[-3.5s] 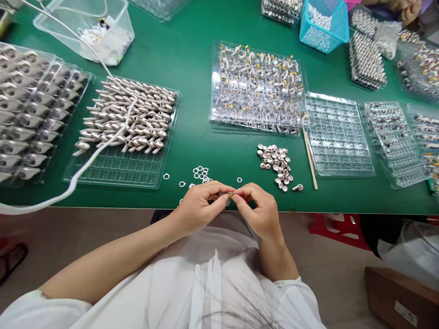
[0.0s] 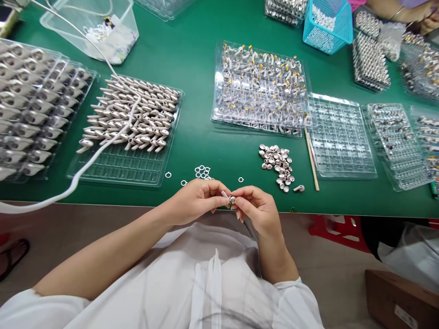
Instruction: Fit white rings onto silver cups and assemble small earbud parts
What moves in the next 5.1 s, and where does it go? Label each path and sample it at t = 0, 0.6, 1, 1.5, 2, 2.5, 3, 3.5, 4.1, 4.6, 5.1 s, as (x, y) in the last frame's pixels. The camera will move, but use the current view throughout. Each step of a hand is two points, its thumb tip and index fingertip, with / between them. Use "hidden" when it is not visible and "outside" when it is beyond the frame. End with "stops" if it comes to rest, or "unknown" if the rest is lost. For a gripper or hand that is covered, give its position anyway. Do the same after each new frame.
left hand: (233, 200)/(231, 203) (230, 206)/(224, 210) (233, 201)/(229, 207) (231, 202)/(230, 205) (227, 199)/(229, 199) (224, 201)/(228, 202) (231, 200)/(234, 200) (231, 196)/(224, 205) (234, 199)/(229, 202) (225, 198)/(232, 199) (225, 201)/(232, 199)
right hand: (237, 199)/(233, 196) (233, 202)/(226, 199) (237, 200)/(230, 196) (237, 199)/(231, 196) (233, 204)/(227, 193) (235, 203)/(225, 191) (236, 201)/(227, 189) (234, 203)/(225, 188) (230, 203)/(227, 201) (232, 201)/(227, 195) (236, 204)/(230, 195)

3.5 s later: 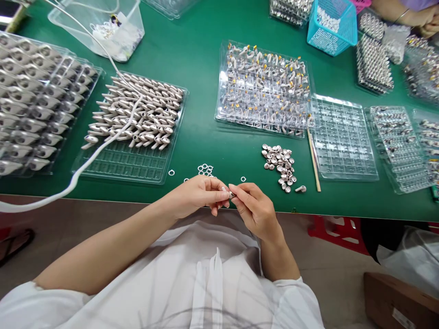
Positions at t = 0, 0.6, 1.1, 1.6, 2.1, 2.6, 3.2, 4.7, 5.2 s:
silver earbud: (230, 195) (235, 199) (236, 195) (235, 198) (235, 199) (233, 200) (233, 201) (232, 201) (231, 204)
left hand: (234, 195)/(227, 203) (237, 198)/(231, 201) (228, 197)/(235, 198) (228, 199)/(235, 198) (226, 199)/(233, 199) (226, 200)/(234, 201) (225, 200)/(234, 201) (225, 201)/(232, 204) (219, 204)/(230, 204)
right hand: (237, 202)/(229, 186) (233, 202)/(230, 200) (235, 199)/(230, 194) (239, 203)/(233, 193) (240, 202)/(235, 194) (239, 204)/(234, 194) stops

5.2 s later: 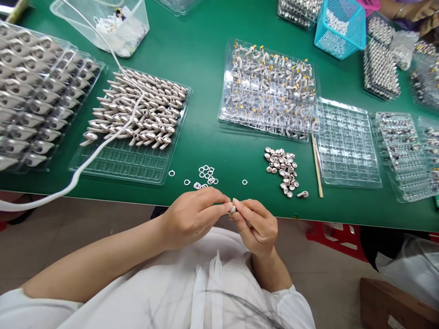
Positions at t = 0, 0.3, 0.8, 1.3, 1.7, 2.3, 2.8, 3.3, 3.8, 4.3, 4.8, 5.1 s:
silver earbud: (232, 209) (231, 209) (230, 209) (230, 210) (229, 206) (228, 197) (229, 198) (231, 198) stops
left hand: (220, 208)/(231, 209) (220, 208)/(229, 210) (219, 210)/(229, 210) (220, 210)/(229, 211) (218, 207)/(233, 205) (221, 202)/(232, 198) (221, 201)/(232, 198) (222, 202)/(232, 198) (223, 203)/(233, 205) (224, 205)/(233, 206) (224, 203)/(230, 206) (225, 200)/(235, 203)
right hand: (237, 214)/(236, 203) (236, 215)/(232, 202) (235, 216)/(231, 201) (235, 216)/(232, 203) (234, 213)/(229, 201) (232, 205)/(227, 192) (230, 206)/(224, 191) (234, 205)/(226, 192) (232, 207)/(226, 198) (232, 206)/(226, 203) (232, 205)/(225, 201) (234, 206)/(226, 196)

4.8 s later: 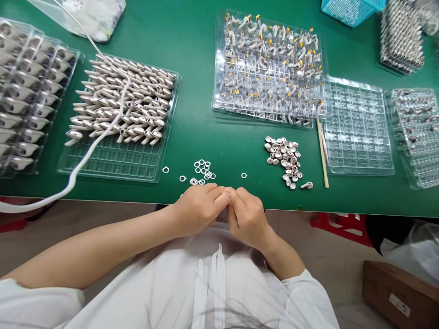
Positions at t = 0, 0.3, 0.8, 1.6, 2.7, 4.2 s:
silver earbud: (228, 194) (230, 194) (90, 151) (80, 136) hidden hidden
clear tray of earbud parts with yellow tabs: (269, 69) (269, 69) (269, 69) (269, 69) (278, 68) (273, 73)
left hand: (221, 199)/(228, 202) (222, 196)/(232, 198) (81, 153)/(88, 145) (82, 144)/(82, 147) (217, 81)/(213, 74) unknown
right hand: (230, 200)/(223, 196) (232, 201)/(223, 191) (237, 193)/(228, 181) (234, 190)/(224, 182) (334, 129)/(326, 113) (358, 85)/(351, 85)

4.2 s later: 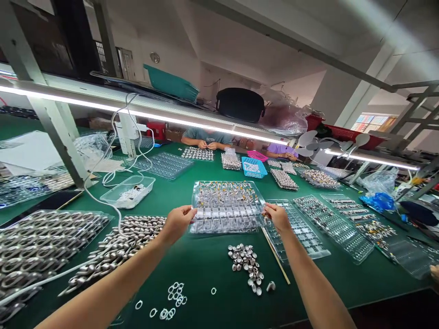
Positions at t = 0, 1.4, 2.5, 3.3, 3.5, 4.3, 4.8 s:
clear tray of earbud parts with yellow tabs: (226, 205) (224, 213) (220, 206) stops
bunch of silver earbud parts with yellow tabs: hidden hidden hidden (234, 204) (235, 204) (219, 240) (206, 276)
right hand: (264, 205)/(263, 204) (260, 219)/(258, 217) (227, 205)/(231, 199) (231, 202)/(233, 201) (230, 201)/(232, 197) (210, 226)/(220, 235) (214, 238)/(217, 237)

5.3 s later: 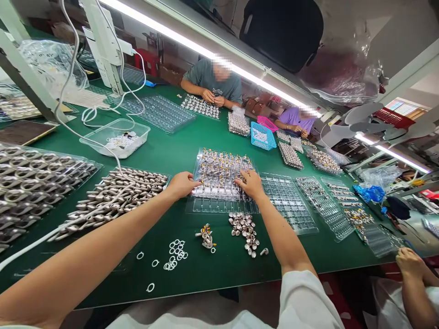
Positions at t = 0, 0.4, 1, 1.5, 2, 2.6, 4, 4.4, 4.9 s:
bunch of silver earbud parts with yellow tabs: (206, 237) (206, 237) (206, 237) (206, 237) (206, 237) (203, 245) (202, 245) (204, 245) (207, 248)
small bunch of silver earbud parts: hidden (243, 181) (245, 179) (248, 175) (221, 227) (214, 233) (216, 253) (216, 253) hidden
silver earbud part with yellow tab: hidden hidden hidden hidden hidden hidden (229, 246) (220, 251) (214, 248)
left hand: (204, 184)/(196, 179) (204, 184)/(196, 178) (203, 184)/(196, 178) (205, 182)/(197, 177) (204, 178)/(197, 173) (197, 244)/(207, 241) (199, 253)/(198, 257) (198, 247)/(203, 250) (210, 249)/(213, 247)
right hand: (236, 181)/(240, 172) (241, 180)/(241, 178) (242, 175)/(243, 177) (246, 170)/(247, 175) (220, 229)/(220, 225) (212, 249)/(203, 241) (232, 256)/(228, 251) (220, 255)/(217, 249) (219, 252)/(217, 250)

